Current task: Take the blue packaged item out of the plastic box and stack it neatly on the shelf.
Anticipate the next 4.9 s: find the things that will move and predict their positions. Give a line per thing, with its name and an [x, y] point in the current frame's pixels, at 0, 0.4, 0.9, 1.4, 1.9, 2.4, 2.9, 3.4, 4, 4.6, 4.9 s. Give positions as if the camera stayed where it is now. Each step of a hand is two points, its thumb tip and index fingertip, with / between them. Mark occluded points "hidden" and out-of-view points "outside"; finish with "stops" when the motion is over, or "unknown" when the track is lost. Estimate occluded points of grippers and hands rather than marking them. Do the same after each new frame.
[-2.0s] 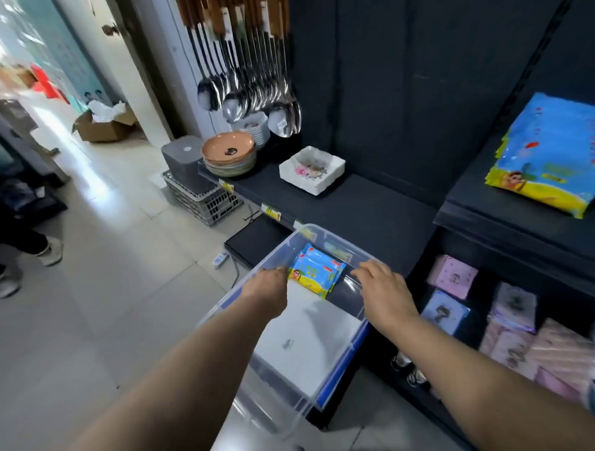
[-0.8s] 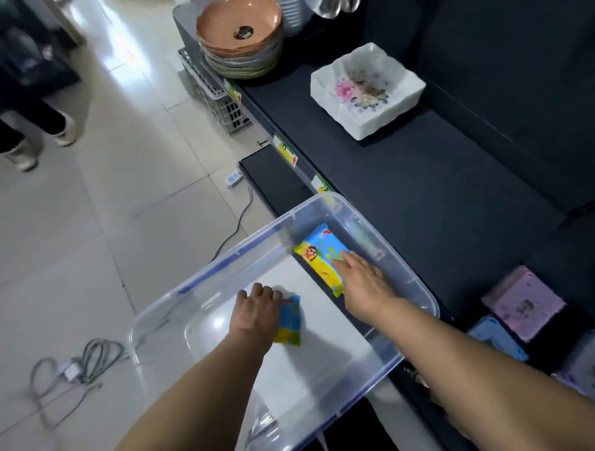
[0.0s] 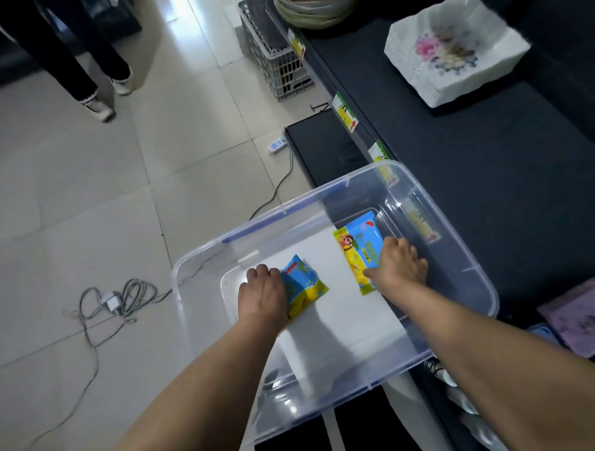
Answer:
blue and yellow wipes packet: [299, 287] [306, 266] [457, 345] hidden hidden hidden hidden hidden hidden hidden hidden
blue and yellow wipes packet: [363, 251] [378, 248] outside hidden hidden hidden hidden hidden hidden hidden hidden
left hand: [277, 298]/[272, 276] [282, 279]/[285, 253] [397, 320]/[434, 300] unknown
right hand: [364, 266]/[388, 243] [402, 261]/[405, 243] outside unknown

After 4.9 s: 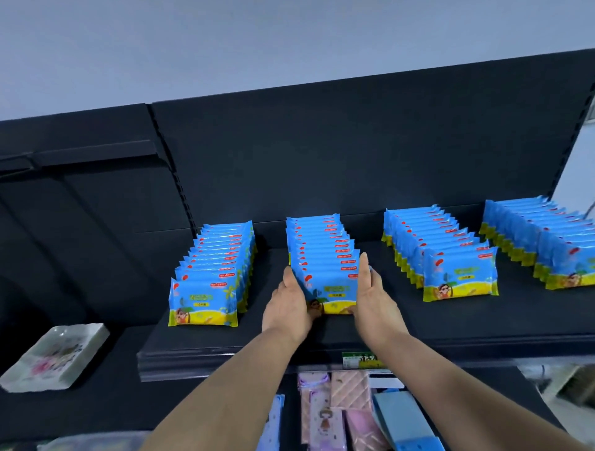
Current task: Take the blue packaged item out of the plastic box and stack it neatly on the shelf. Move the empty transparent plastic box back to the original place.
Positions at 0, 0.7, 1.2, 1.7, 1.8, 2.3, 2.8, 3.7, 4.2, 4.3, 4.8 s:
transparent plastic box with blue latches: [93, 443] [93, 443] [93, 443] [93, 443] [93, 443] [93, 443] outside outside hidden hidden outside
left hand: [320, 309]/[290, 266] [318, 313]/[278, 267] [290, 330]/[293, 318] [171, 424]/[185, 395] outside/[119, 448] outside outside outside unknown
right hand: [359, 307]/[370, 250] [356, 311]/[367, 254] [364, 324]/[344, 307] [249, 412]/[221, 393] outside/[176, 438] outside outside outside outside outside outside

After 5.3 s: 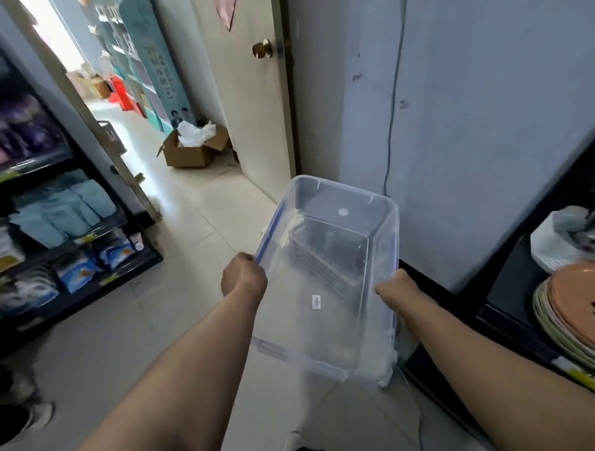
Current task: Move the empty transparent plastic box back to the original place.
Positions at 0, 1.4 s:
transparent plastic box with blue latches: [325, 279] [343, 193]
left hand: [247, 266]/[250, 260] [316, 208]/[316, 209]
right hand: [373, 287]/[386, 281] [372, 197]/[376, 192]

